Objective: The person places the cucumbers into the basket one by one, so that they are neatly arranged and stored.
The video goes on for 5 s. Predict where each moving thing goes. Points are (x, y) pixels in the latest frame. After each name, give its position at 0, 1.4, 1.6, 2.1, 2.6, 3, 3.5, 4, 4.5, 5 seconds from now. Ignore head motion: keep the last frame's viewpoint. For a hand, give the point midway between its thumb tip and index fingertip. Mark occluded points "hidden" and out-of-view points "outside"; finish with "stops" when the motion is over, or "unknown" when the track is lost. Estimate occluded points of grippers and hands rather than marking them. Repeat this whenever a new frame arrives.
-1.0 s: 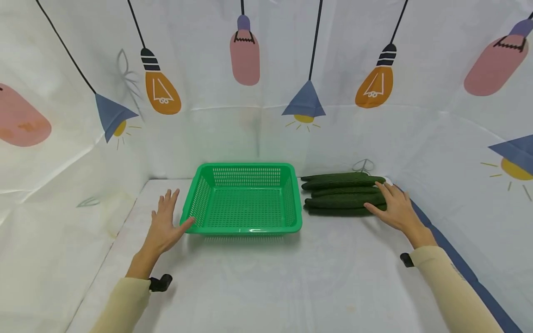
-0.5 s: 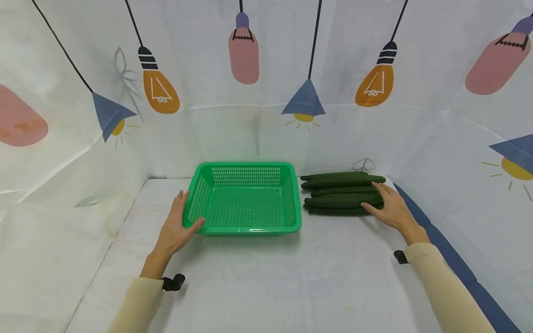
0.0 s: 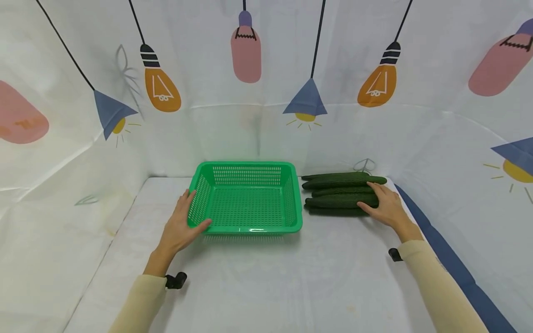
dark green cucumber: (347, 201) (350, 201) (350, 200) (349, 195) (341, 181) (322, 177) (282, 176) (254, 183) (242, 188) (240, 196)
right hand: (367, 194) (364, 202) (364, 201) (363, 197) (356, 181) (336, 175) (297, 173) (267, 178) (251, 184) (250, 191)

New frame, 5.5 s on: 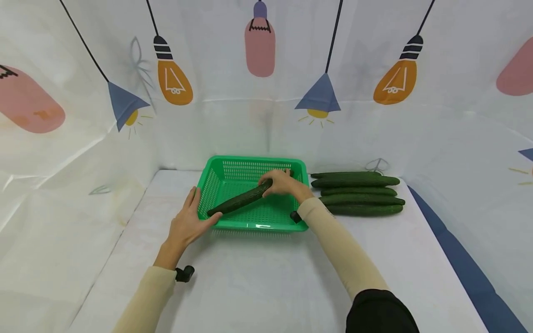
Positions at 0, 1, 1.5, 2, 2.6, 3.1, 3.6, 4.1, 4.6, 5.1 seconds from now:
dark green cucumber: (249, 197) (253, 202) (255, 203) stops
right hand: (260, 194) (260, 199) (261, 195) (262, 184) (286, 166) (324, 162) (357, 170) (363, 178) (362, 182) (362, 183)

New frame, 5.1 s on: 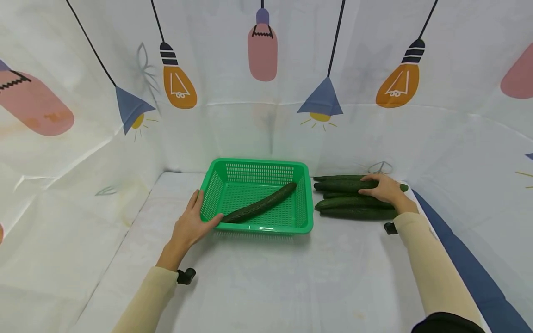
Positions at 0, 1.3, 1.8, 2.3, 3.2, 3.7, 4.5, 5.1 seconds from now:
dark green cucumber: (360, 186) (360, 179) (358, 172) (341, 164) (281, 170) (259, 178) (252, 192) (251, 198)
right hand: (364, 186) (363, 178) (362, 171) (344, 163) (284, 169) (260, 178) (251, 193) (252, 198)

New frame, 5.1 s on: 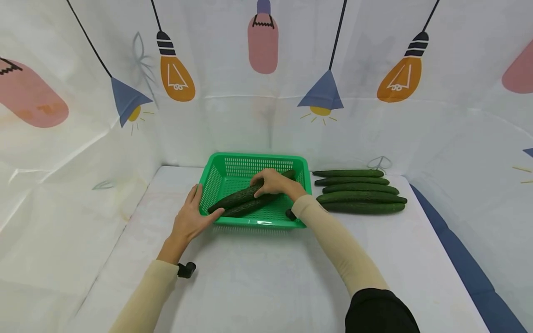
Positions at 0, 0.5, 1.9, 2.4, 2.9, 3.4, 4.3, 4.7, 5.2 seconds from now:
right hand: (251, 193) (251, 193) (266, 172) (303, 171) (346, 189) (374, 203) (376, 210) stops

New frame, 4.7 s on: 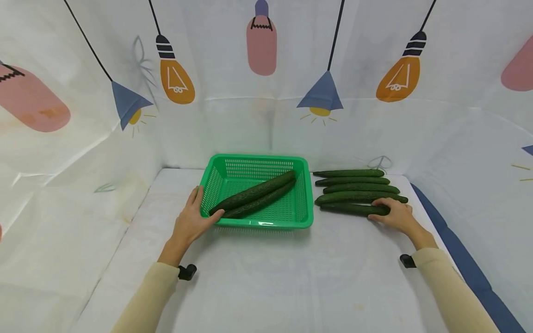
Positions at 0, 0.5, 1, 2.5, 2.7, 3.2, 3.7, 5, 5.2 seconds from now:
dark green cucumber: (363, 210) (362, 210) (362, 210) (359, 196) (355, 190) (337, 176) (305, 171) (261, 199) (261, 199)
right hand: (376, 212) (373, 211) (373, 211) (370, 197) (366, 190) (345, 175) (316, 170) (263, 193) (262, 195)

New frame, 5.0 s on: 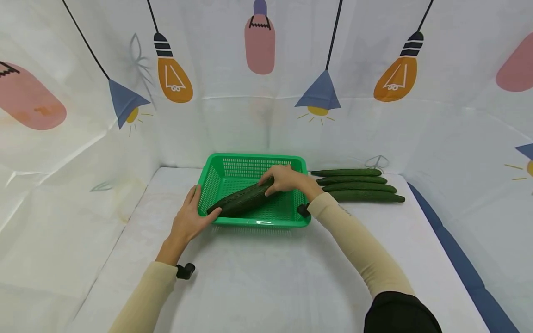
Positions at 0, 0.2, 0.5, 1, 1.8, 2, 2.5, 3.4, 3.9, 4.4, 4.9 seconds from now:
right hand: (261, 192) (259, 194) (261, 197) (264, 197) (264, 188) (266, 183) (277, 172) (348, 180) (369, 190) (369, 199) (368, 203)

